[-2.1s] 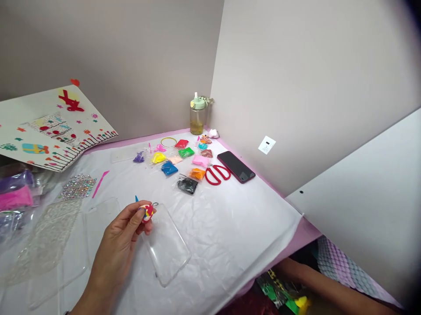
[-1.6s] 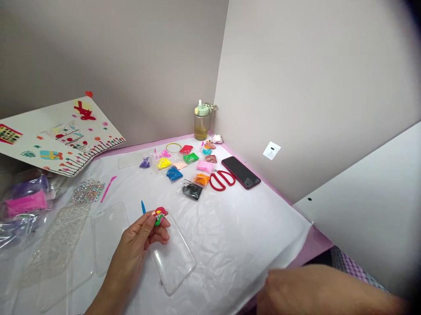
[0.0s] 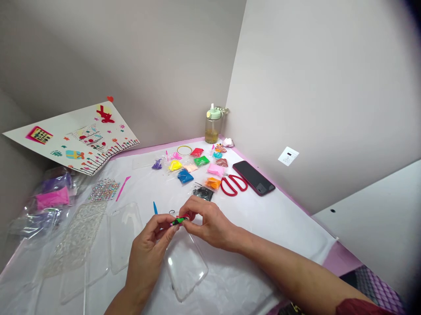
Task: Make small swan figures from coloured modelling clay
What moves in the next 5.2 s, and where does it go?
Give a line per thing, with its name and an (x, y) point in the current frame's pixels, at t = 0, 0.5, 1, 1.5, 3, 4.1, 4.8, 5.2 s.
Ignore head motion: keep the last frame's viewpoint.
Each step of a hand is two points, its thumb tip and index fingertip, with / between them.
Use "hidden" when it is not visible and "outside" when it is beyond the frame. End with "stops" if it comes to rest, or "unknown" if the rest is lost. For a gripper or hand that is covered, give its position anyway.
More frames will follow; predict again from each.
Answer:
left hand: (178, 224)/(175, 220) (179, 227)/(176, 228) (178, 224)/(173, 212) (177, 225)/(177, 233) (154, 220)/(154, 228) (153, 216)/(151, 217) (176, 225)/(175, 220) (173, 229)/(173, 230)
right hand: (184, 223)/(182, 223) (183, 233)/(177, 233) (182, 209)/(180, 208) (176, 226)/(180, 224) (183, 214)/(175, 208) (181, 233)/(182, 222) (178, 226)/(179, 220) (177, 235)/(176, 229)

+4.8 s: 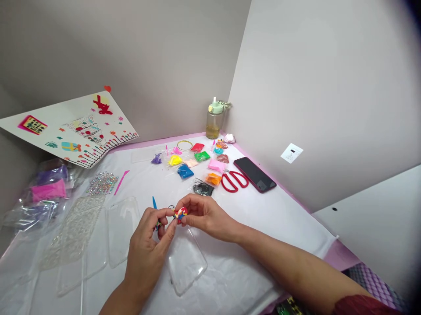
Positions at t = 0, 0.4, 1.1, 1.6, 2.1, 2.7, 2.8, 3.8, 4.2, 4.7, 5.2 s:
multicoloured clay lump: (180, 215) (179, 221) (178, 213) (174, 222) (175, 226) (173, 217) (173, 221) (185, 210) (177, 215) (180, 222) hidden
left hand: (176, 220)/(175, 215) (172, 224)/(172, 225) (170, 216)/(170, 223) (175, 218)/(175, 223) (177, 221)/(173, 232) (173, 216)/(175, 216) (177, 221)/(174, 225) (161, 222)/(157, 230) (179, 222)/(174, 220) (152, 216)/(148, 214) (151, 208)/(186, 208)
right hand: (178, 221)/(178, 215) (176, 230)/(176, 224) (181, 218)/(180, 211) (178, 225)/(175, 223) (178, 231)/(179, 223) (182, 217)/(180, 217) (180, 220)/(180, 218) (184, 210)/(183, 203) (177, 220)/(180, 210) (176, 232)/(175, 227) (176, 236)/(165, 234)

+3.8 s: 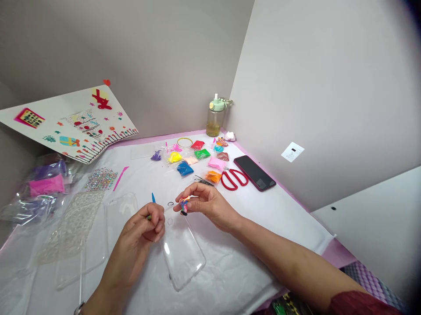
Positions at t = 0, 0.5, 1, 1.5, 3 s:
multicoloured clay lump: (185, 207) (177, 211) (179, 219) hidden (160, 224)
left hand: (160, 218)/(156, 227) (178, 219)/(173, 216) (152, 212)/(147, 210) (150, 205)/(186, 204) (164, 206)/(163, 221)
right hand: (183, 207)/(183, 200) (176, 217)/(180, 207) (175, 229)/(174, 224) (175, 232)/(165, 230) outside

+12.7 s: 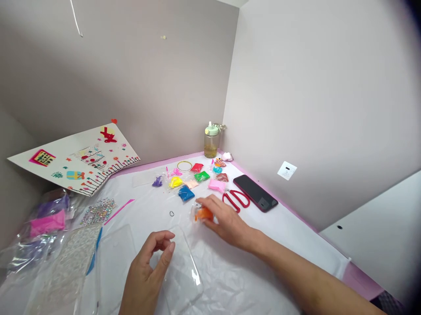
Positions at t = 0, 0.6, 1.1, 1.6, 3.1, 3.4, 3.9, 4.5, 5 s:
bag of orange clay: (203, 214) (187, 236) (189, 237) (188, 235) (204, 195) stops
bag of light pink clay: (217, 186) (217, 186) (217, 186) (217, 186) (175, 238) (177, 243) (183, 241) (185, 247) (182, 243)
left hand: (173, 242)/(172, 240) (172, 240)/(169, 247) (175, 246)/(176, 234) (170, 243)/(171, 237) (168, 239)/(170, 237) (169, 245)/(160, 240) (186, 252)/(184, 258) (187, 250)/(183, 258) (180, 254)/(179, 263)
right hand: (206, 217)/(197, 201) (190, 248)/(185, 223) (188, 251)/(192, 234) (188, 249)/(193, 233) (187, 236)/(195, 244) (185, 245)/(193, 250) (188, 247)/(193, 259) (188, 251)/(189, 248) (182, 258)/(192, 254)

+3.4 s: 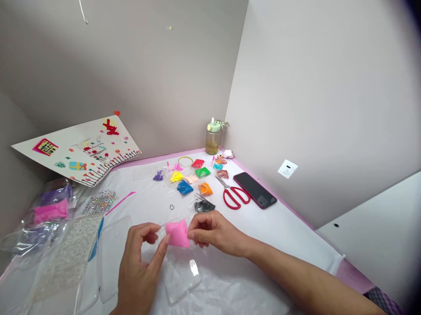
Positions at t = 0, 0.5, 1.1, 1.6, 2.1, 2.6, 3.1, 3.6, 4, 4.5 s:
bag of light pink clay: (178, 234) (184, 232) (186, 238) (182, 234) (185, 229) (183, 228) (186, 241) (187, 236) (182, 249) (178, 249)
left hand: (170, 235)/(161, 230) (187, 242)/(184, 248) (187, 241)/(183, 249) (181, 244)/(179, 253) (182, 250)/(187, 255) (172, 241)/(173, 247) (176, 238)/(174, 241) (182, 249)/(183, 230) (182, 253)/(185, 252) (179, 246)/(179, 247)
right hand: (185, 236)/(193, 241) (188, 238)/(193, 249) (188, 242)/(189, 239) (182, 248)/(192, 245) (194, 250)/(198, 251) (195, 250)/(198, 252) (183, 257)/(183, 236) (190, 241)/(194, 243) (187, 253)/(190, 249) (180, 257)/(178, 242)

